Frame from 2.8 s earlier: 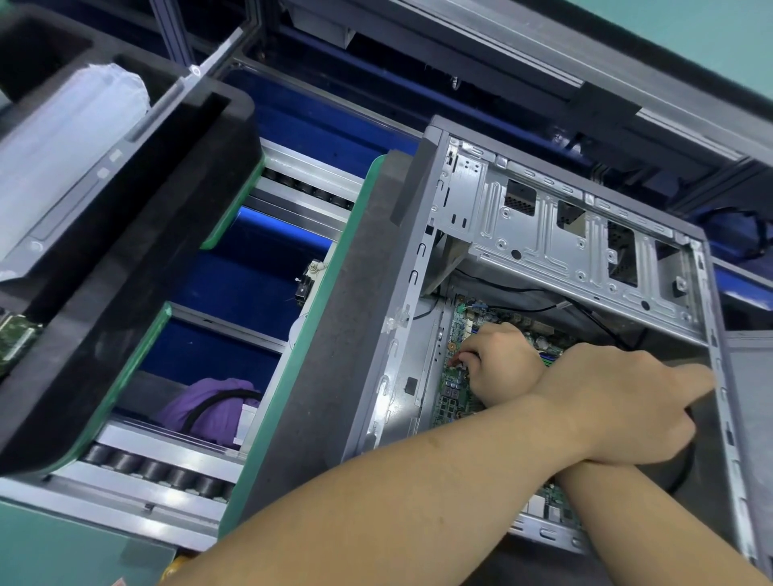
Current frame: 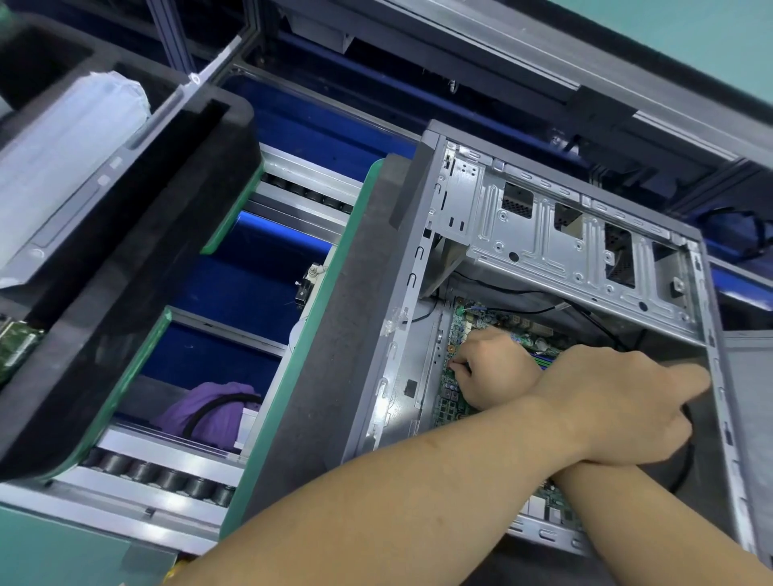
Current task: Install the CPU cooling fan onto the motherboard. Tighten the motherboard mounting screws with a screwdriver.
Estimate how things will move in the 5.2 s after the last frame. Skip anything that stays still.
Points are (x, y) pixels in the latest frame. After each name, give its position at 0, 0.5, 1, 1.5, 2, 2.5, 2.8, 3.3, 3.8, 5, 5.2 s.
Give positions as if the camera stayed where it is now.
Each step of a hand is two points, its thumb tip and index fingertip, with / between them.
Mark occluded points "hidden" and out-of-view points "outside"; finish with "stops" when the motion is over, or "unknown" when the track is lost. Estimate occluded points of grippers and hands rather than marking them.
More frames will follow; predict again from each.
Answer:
orange and black screwdriver: hidden hidden hidden hidden hidden hidden hidden (637, 585) (637, 585) outside outside

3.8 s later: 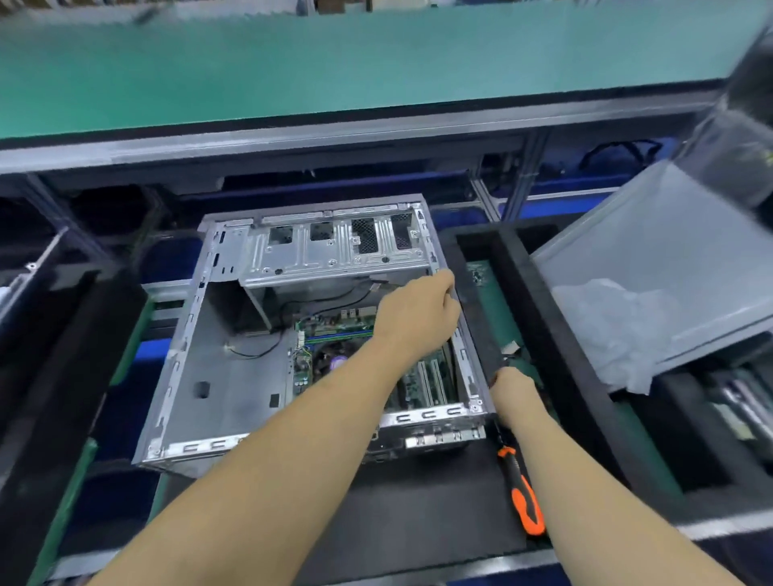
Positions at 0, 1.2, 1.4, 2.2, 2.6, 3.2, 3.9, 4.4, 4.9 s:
orange and black screwdriver: (510, 465) (445, 297) (403, 253) (254, 184) (227, 178) (248, 177) (247, 176) (197, 192) (153, 190)
left hand: (446, 296)/(446, 301) (343, 290)/(354, 286) (336, 286)/(345, 287) (334, 366)/(301, 357) (302, 353)/(299, 370) (304, 347)/(289, 354) (304, 346)/(297, 356) (343, 357)/(322, 336) (351, 369)/(302, 340)
right hand: (502, 397)/(497, 396) (386, 258)/(389, 269) (439, 192)/(444, 217) (278, 158)/(290, 103) (259, 144)/(271, 83) (276, 143)/(289, 86) (275, 142)/(287, 85) (231, 163)/(209, 88) (203, 167)/(154, 93)

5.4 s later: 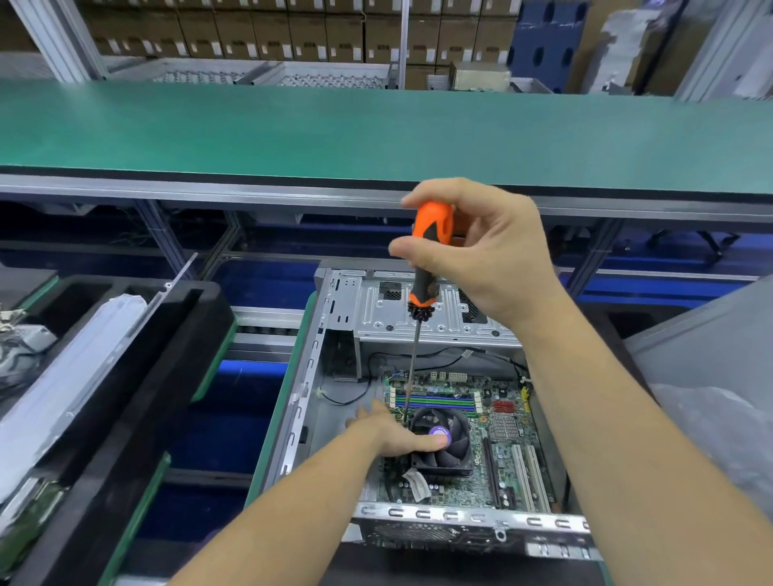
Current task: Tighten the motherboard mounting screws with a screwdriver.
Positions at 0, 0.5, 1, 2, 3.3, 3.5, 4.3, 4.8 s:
right hand: (395, 246)/(405, 205) (404, 243)/(389, 195) (397, 236)/(408, 194) (394, 256)/(391, 200) (395, 242)/(401, 187) (410, 261)/(385, 174) (370, 253)/(368, 199) (395, 257)/(381, 174)

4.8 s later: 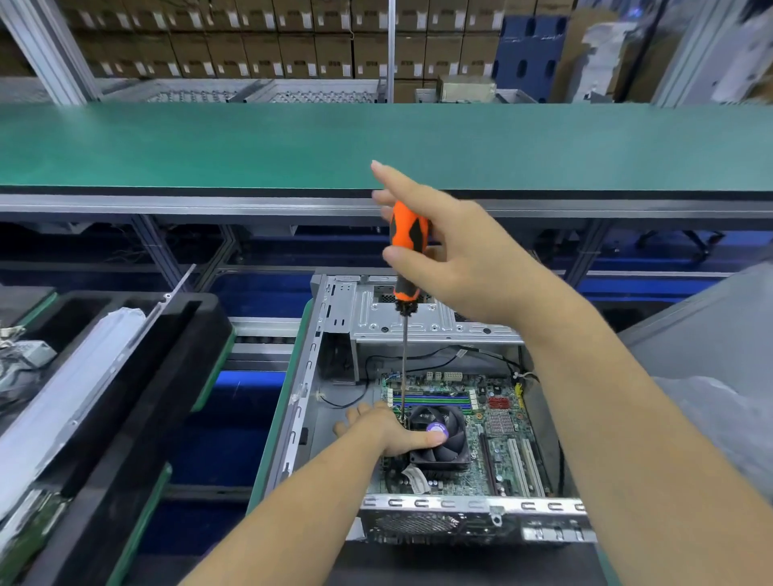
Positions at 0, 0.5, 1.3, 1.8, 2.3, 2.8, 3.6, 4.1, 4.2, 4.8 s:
orange and black screwdriver: (407, 286) (404, 293) (423, 278) (473, 236) (510, 258) (513, 263) (512, 269) (517, 267) (511, 271) (531, 292)
left hand: (448, 438)/(377, 406) (448, 439)/(376, 406) (446, 439)/(375, 394) (457, 460)/(430, 390) (455, 476)/(449, 399) (455, 474)/(450, 398) (456, 474)/(452, 396) (457, 475)/(452, 397) (456, 474)/(452, 396) (473, 475)/(458, 396)
right hand: (385, 256)/(369, 180) (380, 263)/(365, 193) (415, 248)/(403, 161) (460, 202)/(475, 135) (493, 223)/(510, 165) (499, 229)/(517, 176) (501, 233)/(517, 181) (503, 234)/(520, 183) (497, 241)/(513, 191) (509, 234)/(531, 211)

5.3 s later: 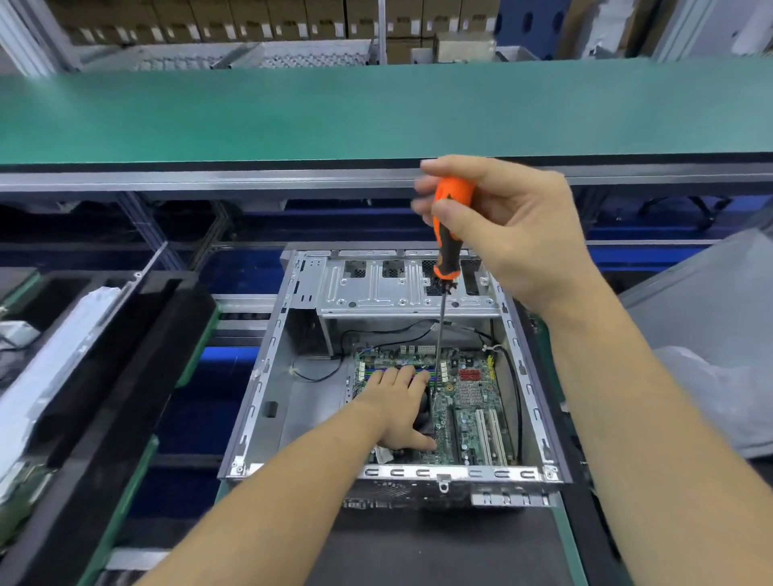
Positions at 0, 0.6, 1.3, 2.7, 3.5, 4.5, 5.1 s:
orange and black screwdriver: (448, 263) (439, 264) (454, 254) (458, 255) (446, 258) (466, 250) (452, 258)
right hand: (436, 208)/(427, 171) (429, 207)/(414, 159) (432, 199)/(434, 164) (436, 222)/(428, 207) (420, 224)/(417, 213) (427, 214)/(471, 207) (435, 220)/(446, 214)

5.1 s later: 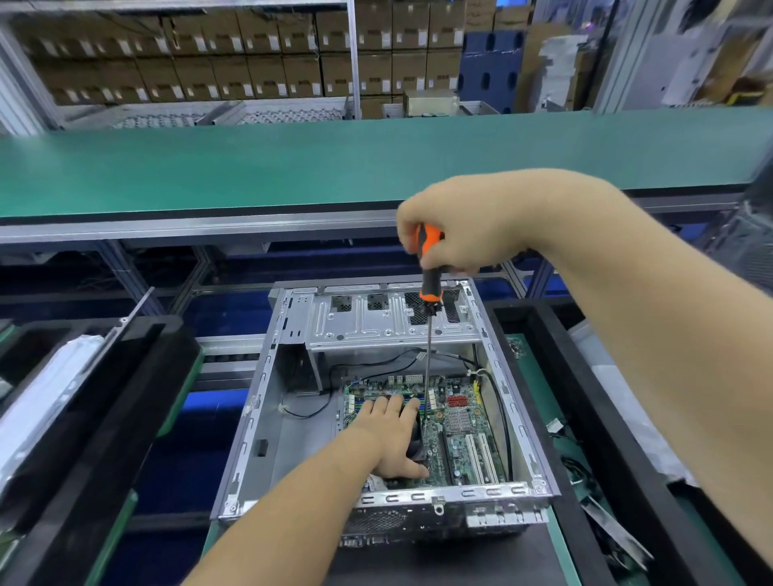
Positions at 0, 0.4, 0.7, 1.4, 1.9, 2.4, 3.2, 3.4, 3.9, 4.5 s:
right hand: (414, 253)/(424, 248) (413, 256)/(420, 236) (412, 254)/(437, 242) (378, 245)/(441, 234) (412, 251)/(452, 248) (417, 270)/(448, 236) (408, 269)/(421, 246) (379, 248)/(439, 242) (411, 269)/(416, 251) (415, 274)/(417, 242)

